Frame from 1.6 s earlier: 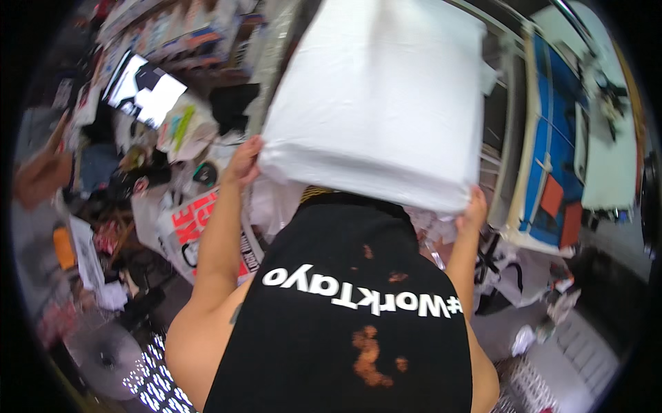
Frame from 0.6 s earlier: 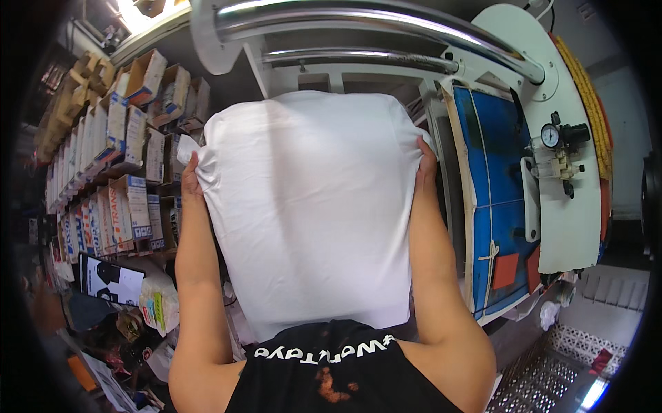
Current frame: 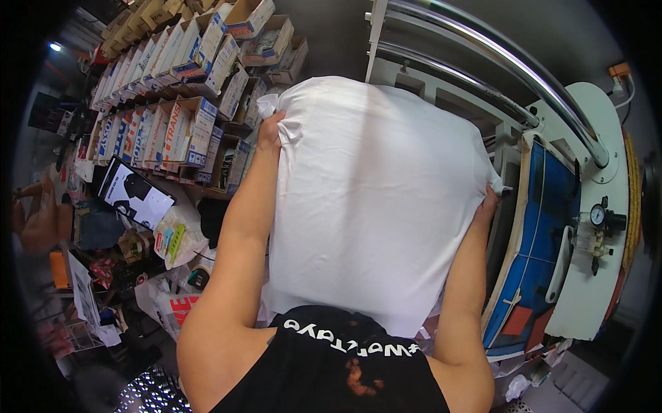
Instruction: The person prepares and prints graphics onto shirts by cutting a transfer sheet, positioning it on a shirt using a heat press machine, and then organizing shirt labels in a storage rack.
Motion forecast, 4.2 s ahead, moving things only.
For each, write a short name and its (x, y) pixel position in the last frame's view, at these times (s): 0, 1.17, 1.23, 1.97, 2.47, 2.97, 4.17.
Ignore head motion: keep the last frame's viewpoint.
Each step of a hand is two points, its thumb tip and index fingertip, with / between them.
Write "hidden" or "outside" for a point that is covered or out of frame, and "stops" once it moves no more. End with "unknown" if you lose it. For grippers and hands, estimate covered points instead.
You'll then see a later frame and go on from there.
white T-shirt: (370, 196) (371, 221) stops
"JOKE LANG!" transfer sheet: (176, 308) (176, 308) (176, 308) (191, 341) (180, 399) (244, 215) (368, 250)
left hand: (284, 110)/(292, 106) (317, 176)/(319, 167) (286, 216)/(286, 210) (205, 310)/(200, 305) (169, 361)/(167, 349) (99, 193)/(102, 182) (403, 245)/(408, 221)
right hand: (484, 182)/(479, 176) (452, 182)/(460, 169) (472, 198)/(478, 187) unknown

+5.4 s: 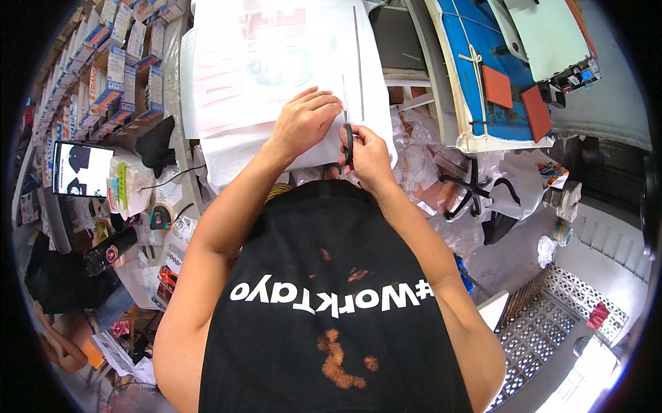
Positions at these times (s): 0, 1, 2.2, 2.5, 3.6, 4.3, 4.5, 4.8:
"JOKE LANG!" transfer sheet: (277, 67) (272, 81) (277, 58) (278, 57) (282, 62) (282, 67) (285, 66) (284, 61)
black-handled scissors: (348, 126) (351, 73) (346, 143) (345, 140) (347, 106) (351, 83) stops
left hand: (333, 113)/(339, 107) (328, 146)/(332, 135) (329, 112)/(333, 104) (329, 112)/(334, 104) (332, 121)/(338, 113) stops
right hand: (340, 129)/(338, 130) (345, 74)/(343, 78) (341, 151)/(339, 146) (340, 148)/(339, 144) (345, 116)/(339, 111) (346, 88)/(340, 89) (350, 87)/(342, 86) (349, 93)/(344, 92)

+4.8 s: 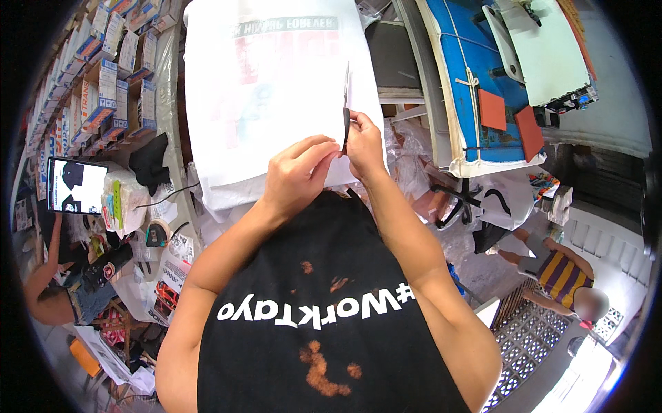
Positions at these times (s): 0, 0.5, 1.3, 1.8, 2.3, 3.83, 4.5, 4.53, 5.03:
"JOKE LANG!" transfer sheet: (279, 88) (278, 87) (263, 75) (251, 48) (253, 79) (252, 99) (256, 114) (258, 115) (257, 82)
black-handled scissors: (346, 108) (348, 100) (403, 30) (420, 102) (336, 155) (343, 104) (345, 85) (348, 87) (388, 118)
left hand: (331, 153)/(334, 147) (328, 153)/(330, 148) (268, 124)/(241, 104) (254, 81)/(245, 55) (315, 127)/(319, 102) (329, 138)/(333, 131) (327, 167)/(333, 158) (327, 168)/(333, 158) (248, 118)/(227, 97)
right hand: (343, 116)/(338, 114) (342, 104)/(341, 109) (386, 48)/(402, 40) (408, 120)/(407, 112) (333, 167)/(332, 159) (340, 117)/(335, 112) (345, 91)/(340, 90) (345, 90)/(342, 90) (390, 139)/(389, 121)

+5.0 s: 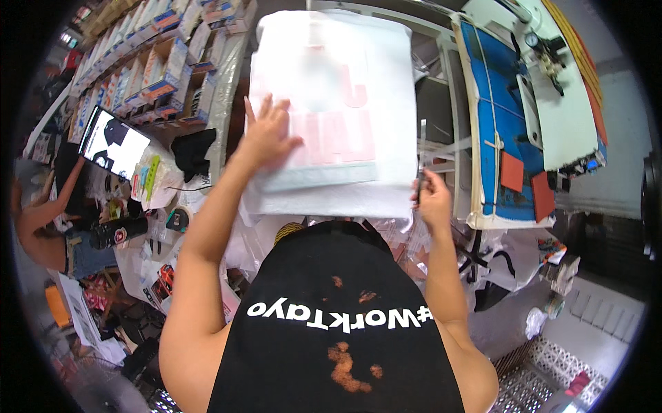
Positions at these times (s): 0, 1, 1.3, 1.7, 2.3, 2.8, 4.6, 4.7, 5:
"JOKE LANG!" transfer sheet: (316, 108) (308, 121) (309, 121) (309, 122) (307, 127) (307, 133) (321, 126) (321, 125) (327, 118)
black-handled scissors: (421, 167) (358, 212) (357, 210) (357, 209) (361, 192) (363, 174) (618, 128) (613, 125) (600, 130)
left hand: (300, 139)/(285, 114) (341, 195)/(351, 176) (342, 196)/(351, 177) (342, 191)/(352, 179) (338, 192)/(350, 183) (339, 196)/(348, 185) (254, 165)/(254, 157) (256, 164)/(256, 159) (279, 164)/(274, 143)
right hand: (419, 186)/(421, 170) (351, 226)/(351, 213) (350, 220)/(352, 209) (351, 220)/(353, 210) (358, 198)/(355, 194) (359, 181)/(356, 178) (611, 141)/(616, 138) (611, 137)/(614, 134) (609, 133)/(613, 132)

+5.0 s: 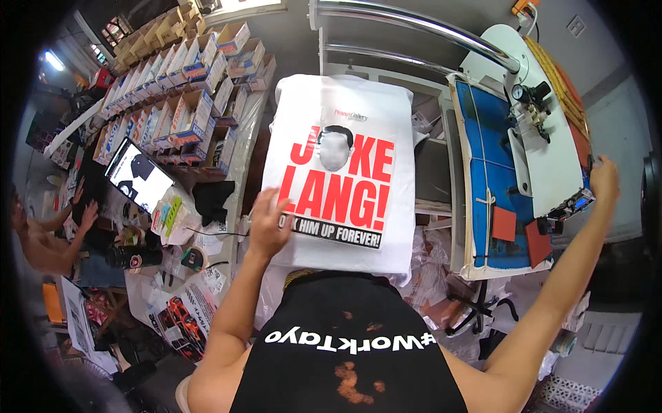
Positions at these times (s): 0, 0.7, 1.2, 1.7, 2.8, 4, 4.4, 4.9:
white T-shirt: (341, 173) (341, 173) (341, 173) (342, 170) (340, 160) stops
"JOKE LANG!" transfer sheet: (334, 178) (342, 151) (341, 159) (342, 152) (343, 144) stops
left hand: (291, 217)/(287, 198) (318, 180)/(316, 162) (335, 93)/(334, 92) (273, 107)/(274, 105) (302, 192)/(298, 167) stops
right hand: (599, 162)/(604, 160) (379, 187)/(387, 176) (365, 97)/(368, 96) (411, 129)/(414, 121) (376, 198)/(386, 177) stops

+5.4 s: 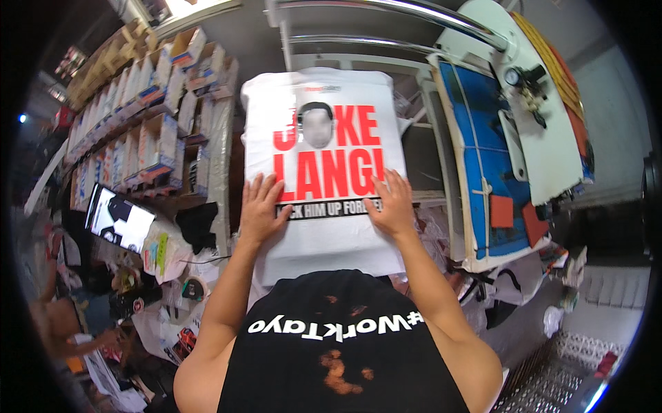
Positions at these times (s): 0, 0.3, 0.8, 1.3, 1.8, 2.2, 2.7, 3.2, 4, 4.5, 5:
left hand: (288, 207)/(280, 181) (290, 207)/(281, 183) (288, 207)/(280, 182) (288, 207)/(280, 182) (289, 207)/(281, 182) (241, 146)/(259, 158) (228, 128)/(237, 123) (229, 132)/(224, 119) (229, 132)/(234, 123) (232, 164)/(236, 158) (225, 163)/(222, 151)

